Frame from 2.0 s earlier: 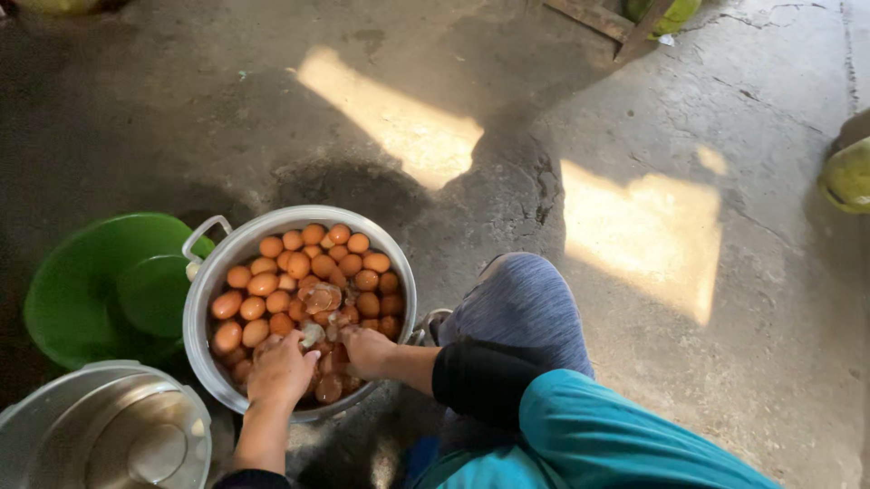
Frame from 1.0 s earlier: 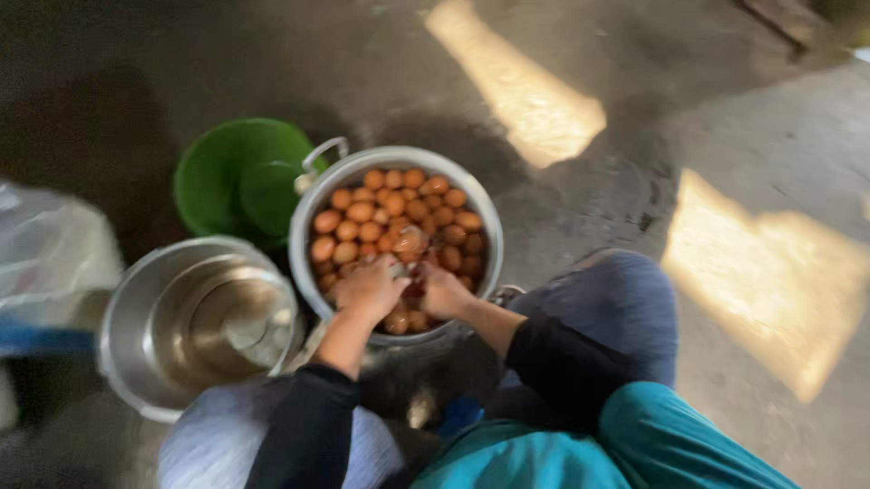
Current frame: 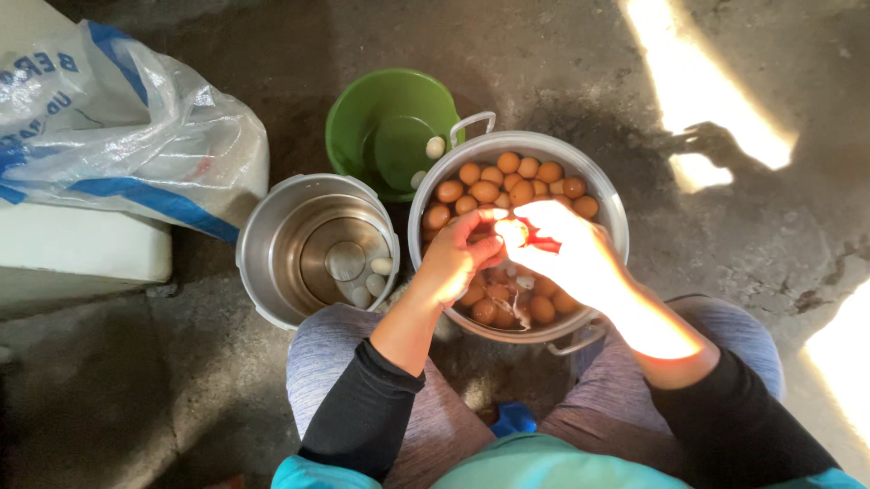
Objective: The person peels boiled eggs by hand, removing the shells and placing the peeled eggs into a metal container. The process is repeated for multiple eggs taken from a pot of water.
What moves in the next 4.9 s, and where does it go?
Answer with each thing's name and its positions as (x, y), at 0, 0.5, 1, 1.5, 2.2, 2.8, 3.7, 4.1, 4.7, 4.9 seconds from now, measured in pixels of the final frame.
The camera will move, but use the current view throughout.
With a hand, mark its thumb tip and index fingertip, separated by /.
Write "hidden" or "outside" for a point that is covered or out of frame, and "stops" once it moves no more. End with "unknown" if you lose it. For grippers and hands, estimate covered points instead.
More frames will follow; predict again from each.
left hand: (500, 237)/(506, 215) (508, 246)/(510, 207) (507, 238)/(504, 209) (512, 243)/(506, 214) (518, 244)/(503, 215) (508, 238)/(503, 218) (494, 236)/(505, 216) (502, 232)/(510, 213) (525, 257)/(513, 219) (524, 257)/(513, 222)
right hand: (516, 251)/(518, 213) (522, 246)/(522, 223) (520, 243)/(530, 223) (522, 249)/(534, 236) (529, 243)/(529, 214) (538, 235)/(533, 214) (552, 223)/(544, 209) (532, 244)/(531, 212) (540, 244)/(535, 227) (537, 246)/(537, 227)

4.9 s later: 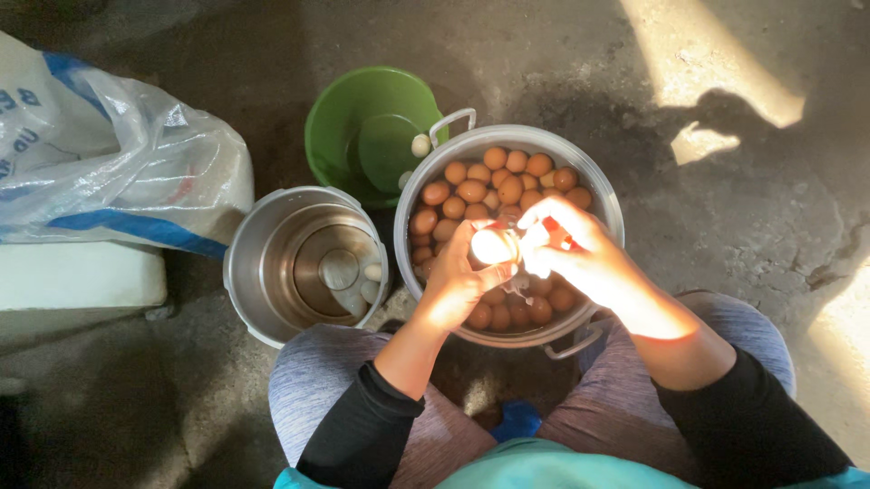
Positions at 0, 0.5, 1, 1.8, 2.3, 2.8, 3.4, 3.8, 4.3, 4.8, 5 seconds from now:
boiled egg: (493, 246) (474, 238) (461, 240) (437, 289) (348, 269) (296, 276) (296, 276) (296, 276) (296, 276) hidden hidden
boiled egg: hidden hidden hidden (472, 281) (353, 256) hidden hidden hidden hidden hidden hidden
left hand: (516, 266)/(503, 229) (488, 246)/(478, 221) (478, 249)/(461, 219) (425, 273)/(434, 267) (332, 261)/(335, 254) (341, 233)/(344, 234) (445, 183)/(444, 183) (514, 163)/(518, 163) (503, 160)/(504, 161) (543, 214)/(528, 196) (536, 227)/(527, 216)
right hand: (530, 254)/(528, 233) (539, 248)/(528, 219) (500, 264)/(494, 260) (480, 295)/(477, 271) (348, 267)/(349, 257) (412, 257)/(423, 258) (482, 305)/(500, 281) (498, 304)/(496, 289) (504, 303)/(518, 291) (498, 303)/(508, 278) (507, 320)/(521, 279)

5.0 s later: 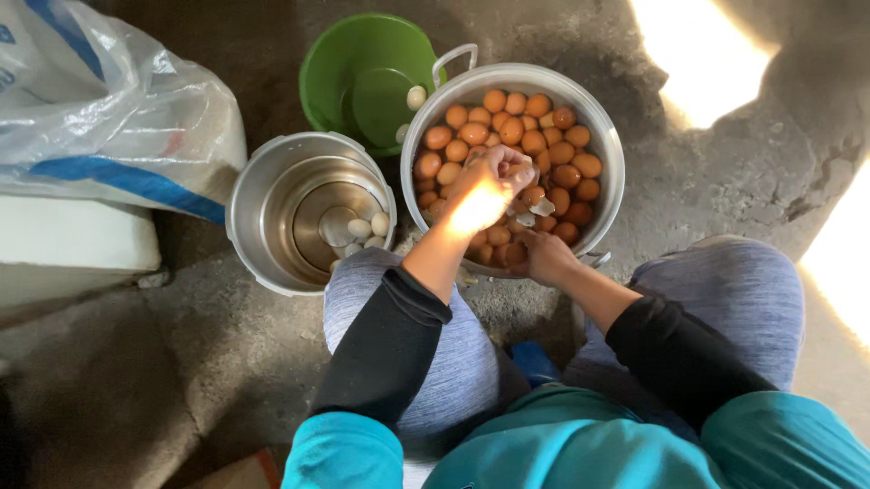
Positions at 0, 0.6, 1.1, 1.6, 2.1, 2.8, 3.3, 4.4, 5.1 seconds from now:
boiled egg: (515, 253) (523, 169) (510, 176) (507, 177) (506, 176) (503, 178) (495, 170) (490, 177) (503, 187)
left hand: (528, 173)/(518, 165) (516, 185)/(516, 153) (509, 197)/(509, 165) (506, 199)/(507, 165) (502, 199)/(505, 166) (499, 196)/(498, 165) (535, 201)/(495, 155) (517, 200)/(494, 159) (526, 205)/(504, 165)
right hand: (505, 273)/(515, 234) (526, 188)/(524, 156) (523, 201)/(526, 186) (520, 201)/(526, 170) (523, 208)/(513, 191) (517, 203)/(520, 178) (528, 201)/(523, 182) (537, 176)/(535, 164) (526, 202)/(521, 181)

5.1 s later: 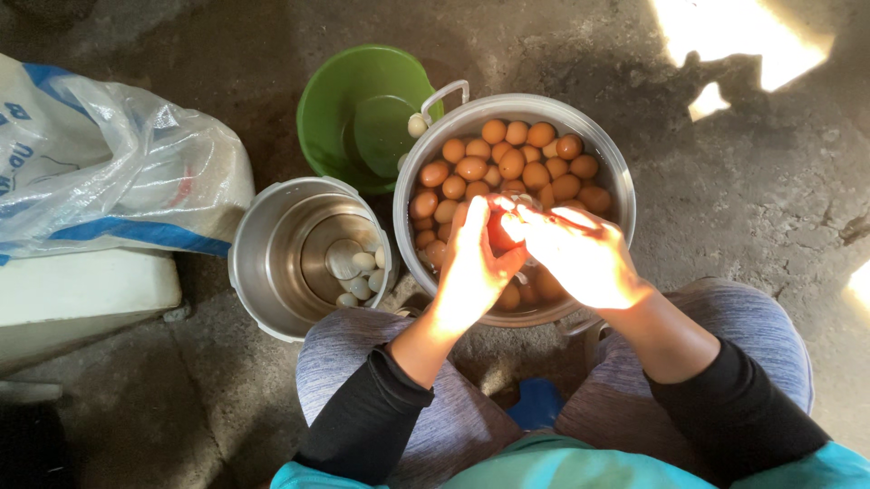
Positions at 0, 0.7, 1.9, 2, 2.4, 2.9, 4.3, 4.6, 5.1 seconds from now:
right hand: (531, 244)/(525, 224) (541, 245)/(522, 237) (531, 245)/(530, 213) (532, 246)/(527, 215) (537, 234)/(531, 215) (552, 205)/(550, 196) (529, 238)/(517, 223) (529, 244)/(518, 227) (541, 228)/(535, 206)

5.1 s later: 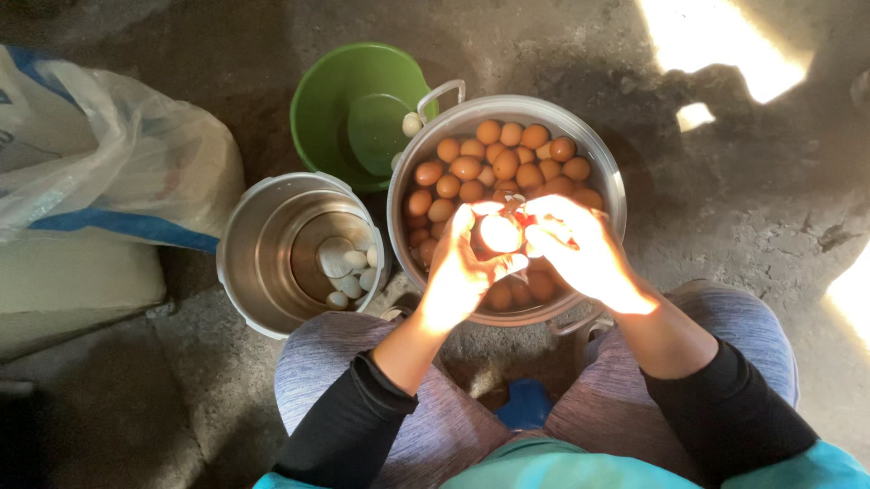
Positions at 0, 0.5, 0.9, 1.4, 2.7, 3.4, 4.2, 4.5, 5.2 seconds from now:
left hand: (525, 261)/(500, 213) (527, 255)/(503, 212) (527, 257)/(499, 209) (509, 247)/(499, 204) (511, 245)/(500, 206) (518, 250)/(505, 209) (514, 253)/(507, 206) stops
right hand: (531, 231)/(526, 209) (528, 242)/(519, 222) (520, 245)/(518, 223) (533, 227)/(526, 213) (526, 236)/(516, 203) (529, 236)/(525, 212) (536, 228)/(537, 216) (552, 217)/(550, 209) (524, 241)/(525, 217)

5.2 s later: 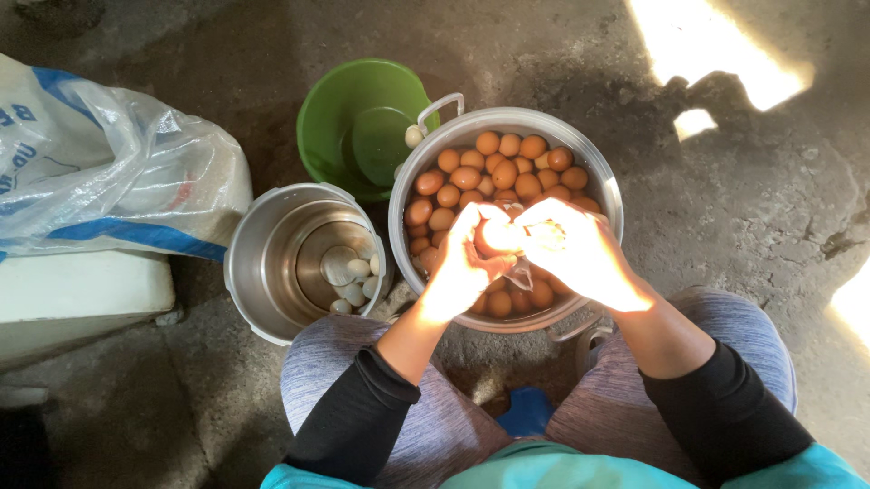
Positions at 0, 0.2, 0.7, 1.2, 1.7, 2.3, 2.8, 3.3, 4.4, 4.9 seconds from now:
boiled egg: (498, 236) (490, 231) (500, 236) (406, 210) (321, 217) (297, 226) (301, 229) (313, 220) (337, 218) hidden
left hand: (513, 261)/(502, 221) (501, 242)/(495, 209) (492, 222)/(497, 221) (399, 184)/(397, 170) (307, 207)/(309, 188) (283, 220)/(286, 200) (287, 220)/(290, 201) (300, 211)/(301, 195) (349, 200)/(346, 185) (379, 201)/(374, 187)
right hand: (524, 248)/(525, 225) (534, 234)/(533, 217) (518, 236)/(505, 215) (526, 287)/(514, 274) (500, 257)/(501, 237) (488, 248)/(487, 240) (437, 218)/(440, 218) (506, 261)/(495, 240) (504, 268)/(528, 242) (507, 271)/(522, 260)

